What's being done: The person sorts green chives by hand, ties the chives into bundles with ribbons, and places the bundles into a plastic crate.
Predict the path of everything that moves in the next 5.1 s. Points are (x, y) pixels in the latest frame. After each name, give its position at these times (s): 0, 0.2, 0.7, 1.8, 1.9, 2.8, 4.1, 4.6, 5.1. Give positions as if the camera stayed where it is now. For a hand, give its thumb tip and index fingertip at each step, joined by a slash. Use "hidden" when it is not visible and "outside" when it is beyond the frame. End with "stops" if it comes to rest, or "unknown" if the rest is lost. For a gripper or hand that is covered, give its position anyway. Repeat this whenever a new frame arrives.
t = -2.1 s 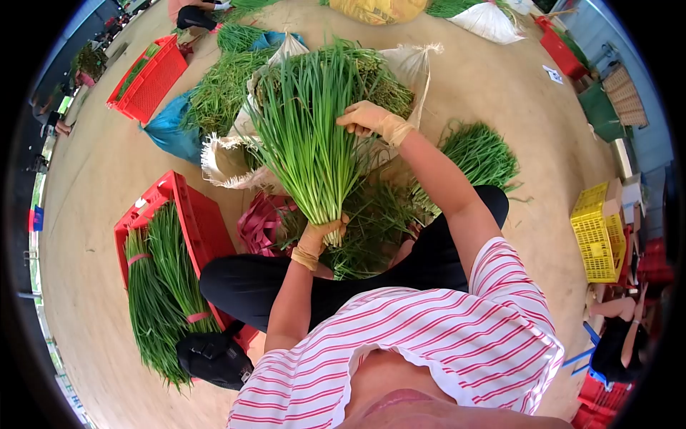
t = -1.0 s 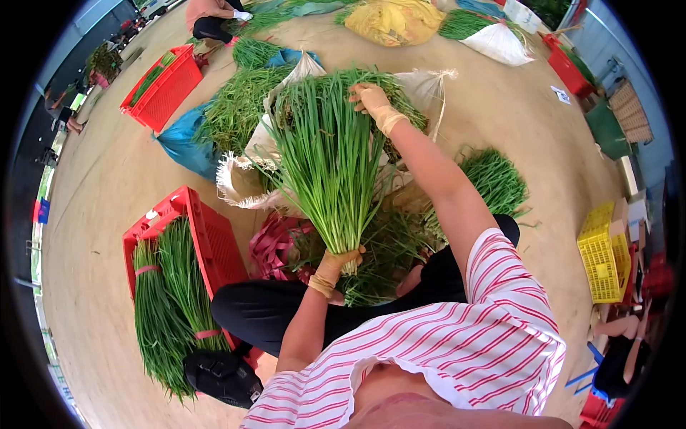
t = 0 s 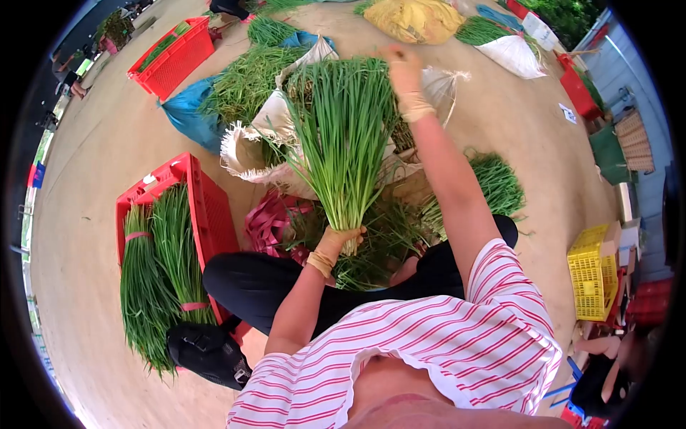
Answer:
left hand: (359, 231)/(359, 223) (358, 228)/(359, 221) (370, 228)/(371, 217) (367, 225)/(366, 219) (368, 224)/(365, 218) (359, 221)/(360, 213) (365, 224)/(362, 217) stops
right hand: (385, 50)/(382, 51) (427, 112)/(424, 126) (361, 208)/(358, 195) (486, 148)/(482, 143) (493, 140)/(490, 135) (354, 202)/(350, 199) (327, 114)/(340, 115) (358, 133)/(356, 140) (371, 134)/(370, 133)

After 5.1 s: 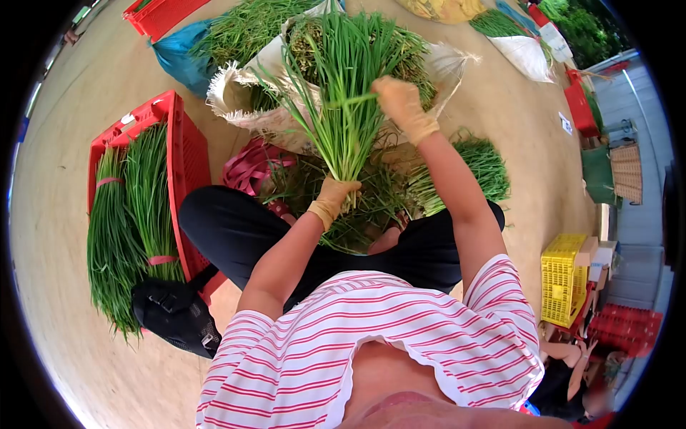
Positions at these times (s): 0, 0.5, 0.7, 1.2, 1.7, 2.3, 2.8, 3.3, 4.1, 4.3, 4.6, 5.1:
bunch of green chives: (343, 105) (350, 105) (349, 103) (351, 105) (351, 101) (356, 97) (350, 98) (348, 104) (341, 102) (346, 102) (351, 101) (352, 100)
left hand: (360, 182)/(355, 175) (363, 182)/(362, 180) (362, 179)/(364, 180) (362, 179)/(364, 181) (361, 178)/(364, 179) (347, 167)/(359, 172) (354, 176)/(356, 177) (356, 177)/(356, 171) (358, 183)/(360, 180) (353, 176)/(359, 179) (348, 174)/(356, 175) (354, 181)/(357, 180)
right hand: (379, 92)/(377, 91) outside (423, 36)/(410, 34) (394, 120)/(396, 102) (376, 141)/(381, 136) (364, 178)/(370, 176) (378, 216)/(373, 213) (355, 173)/(368, 172) (356, 166)/(365, 168) (362, 167)/(366, 167) (355, 190)/(360, 185) (371, 185)/(380, 166)

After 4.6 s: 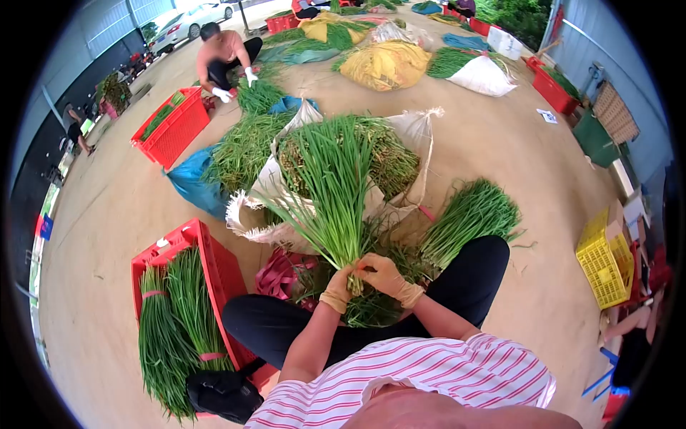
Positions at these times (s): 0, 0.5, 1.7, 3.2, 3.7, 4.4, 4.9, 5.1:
left hand: (354, 261)/(361, 260) (358, 265)/(362, 264) (369, 274)/(366, 263) (367, 272)/(367, 270) (369, 273)/(366, 269) (367, 269)/(368, 268) stops
right hand: (356, 272)/(360, 268) (376, 265)/(381, 246) (355, 229)/(346, 233) (351, 170)/(347, 167) (340, 179)/(344, 181) (346, 165)/(347, 163) (370, 76)/(364, 82) (369, 164)/(363, 165)

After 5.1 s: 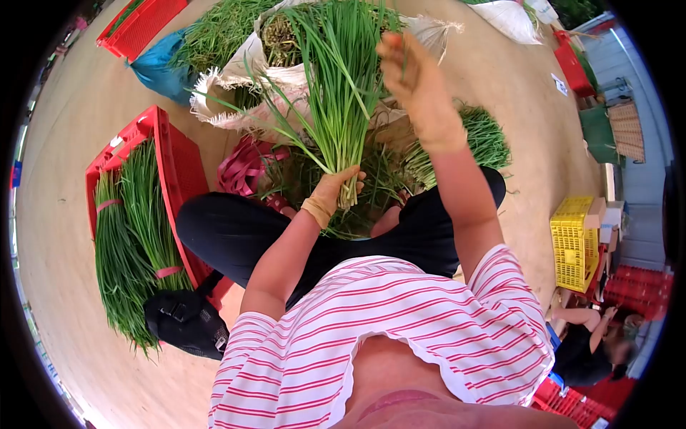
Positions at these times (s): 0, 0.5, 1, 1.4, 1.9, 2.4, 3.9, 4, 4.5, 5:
bunch of green chives: (341, 97) (341, 92) (335, 91) (334, 96) (336, 94) (336, 95) outside (336, 43) (335, 100) (308, 97)
left hand: (353, 167)/(359, 170) (349, 161)/(356, 167) (354, 177)/(352, 172) (350, 178)/(345, 170) (351, 180)/(346, 171) (351, 179)/(346, 172) (269, 48)/(261, 25) (316, 115)/(291, 77) (334, 126)/(360, 118) (327, 131)/(345, 107)
right hand: (403, 42)/(391, 43) (372, 170)/(375, 168) (380, 178)/(371, 164) (346, 90)/(347, 83) (338, 53)/(342, 53) (339, 50)/(341, 52) (304, 3)/(275, 8) (318, 65)/(303, 68) (350, 165)/(335, 167) (336, 78)/(328, 72)

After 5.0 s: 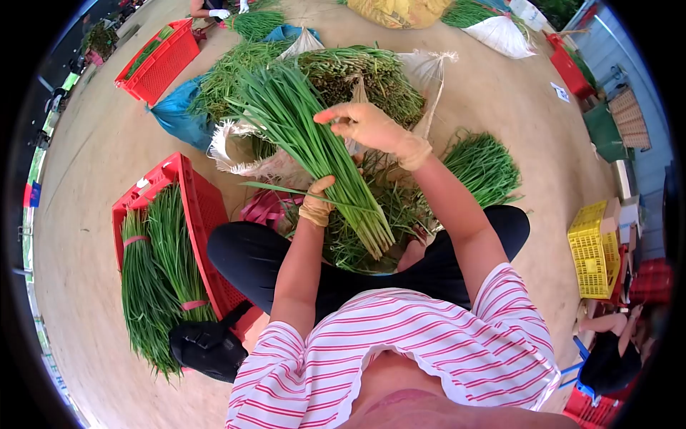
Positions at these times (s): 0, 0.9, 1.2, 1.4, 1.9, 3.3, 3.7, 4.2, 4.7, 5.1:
bunch of green chives: (314, 147) (305, 141) (312, 138) (317, 143) (270, 135) (302, 137) (301, 135) (261, 135) (257, 132) (252, 132)
left hand: (333, 177)/(348, 153) (336, 183)/(348, 156) (338, 186)/(350, 163) (337, 190)/(353, 168) (314, 152)/(323, 141) (342, 175)/(345, 147) (327, 171)/(340, 149) (271, 123)/(279, 113) (258, 127)/(260, 105) (251, 126)/(253, 104)
right hand: (334, 129)/(328, 124) (333, 139)/(333, 139) (332, 119)/(334, 123) (347, 15)/(345, 22) (348, 190)/(341, 134) (318, 109)/(316, 107) (300, 86)/(307, 82) (359, 145)/(352, 138) (343, 156)/(339, 142) (328, 172)/(323, 163)

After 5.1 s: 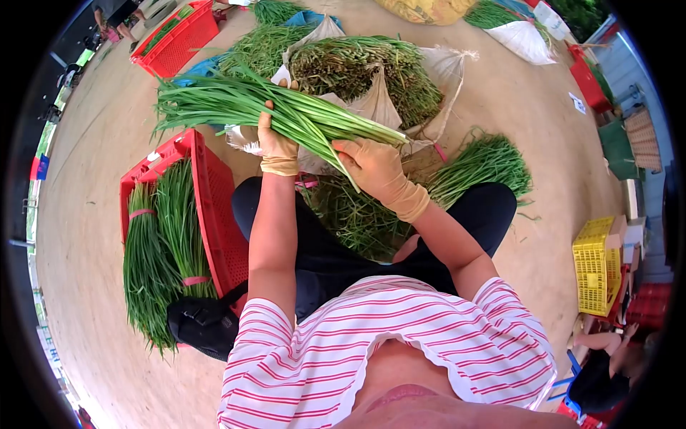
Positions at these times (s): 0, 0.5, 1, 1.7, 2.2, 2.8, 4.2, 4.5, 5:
bunch of green chives: (270, 109) (271, 107) (269, 112) (259, 120) (260, 119) (266, 116) (274, 117) (272, 116) (258, 110)
left hand: (270, 103)/(273, 82) (274, 109)/(276, 82) (275, 107)/(270, 84) (265, 113)/(260, 92) (263, 115)/(263, 93) (264, 116)/(286, 86) (274, 115)/(284, 94) (275, 113)/(285, 92) (282, 113)/(292, 91)
right hand: (344, 154)/(340, 145) (344, 136)/(346, 133) (388, 135)/(383, 140) (383, 165)/(379, 162) (369, 160)/(375, 120) (332, 159)/(320, 131) (352, 160)/(354, 153) (355, 151)/(357, 145) (343, 150)/(344, 147)

